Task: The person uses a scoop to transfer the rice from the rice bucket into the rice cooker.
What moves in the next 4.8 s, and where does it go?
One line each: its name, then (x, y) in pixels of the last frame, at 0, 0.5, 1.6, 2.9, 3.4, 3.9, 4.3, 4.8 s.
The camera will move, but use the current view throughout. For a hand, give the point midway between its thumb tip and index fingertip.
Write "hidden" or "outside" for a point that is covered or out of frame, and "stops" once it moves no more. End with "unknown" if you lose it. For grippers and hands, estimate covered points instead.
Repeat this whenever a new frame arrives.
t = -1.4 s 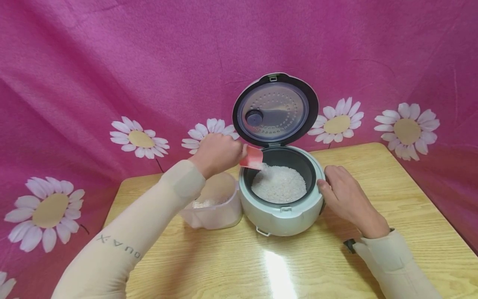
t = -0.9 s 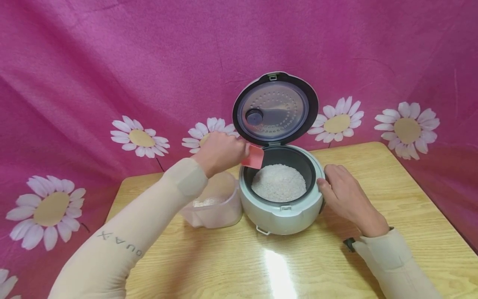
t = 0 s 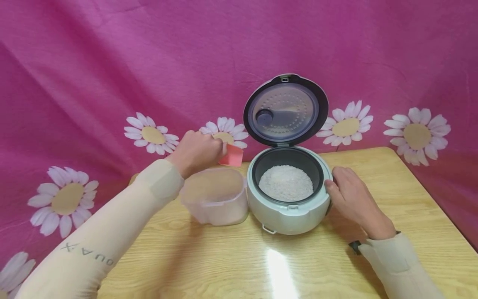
pink plastic scoop: (232, 155) (214, 168) (207, 195) (214, 211) (219, 210) (225, 208) stops
left hand: (220, 150) (203, 163) (203, 187) (216, 197) stops

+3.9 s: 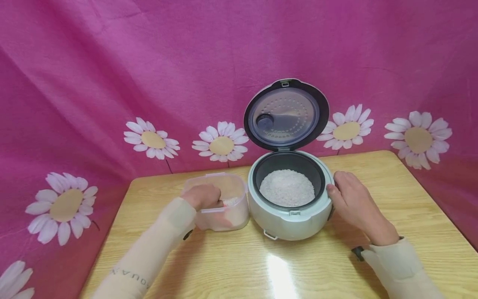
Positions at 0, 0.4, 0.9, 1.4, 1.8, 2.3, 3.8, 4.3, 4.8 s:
pink plastic scoop: (226, 213) (225, 214) (226, 214) (225, 215) (228, 212) (227, 213) (231, 203) (230, 199) (226, 191)
left hand: (220, 202) (220, 202) (221, 202) (221, 202) (222, 202) (223, 203) (229, 199) (222, 193) (213, 188)

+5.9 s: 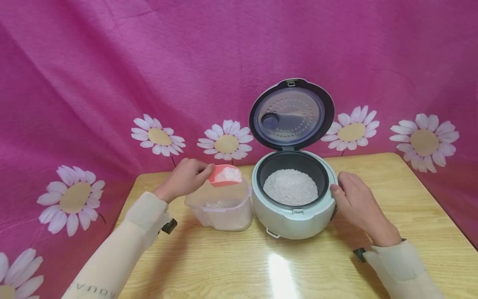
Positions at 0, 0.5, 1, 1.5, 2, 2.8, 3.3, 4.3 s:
pink plastic scoop: (224, 175) (244, 163) (268, 166) (280, 170) (278, 172) (264, 168) (199, 163) (169, 205)
left hand: (211, 174) (228, 161) (253, 162) (267, 164) (268, 165) (251, 161) (188, 168) (165, 211)

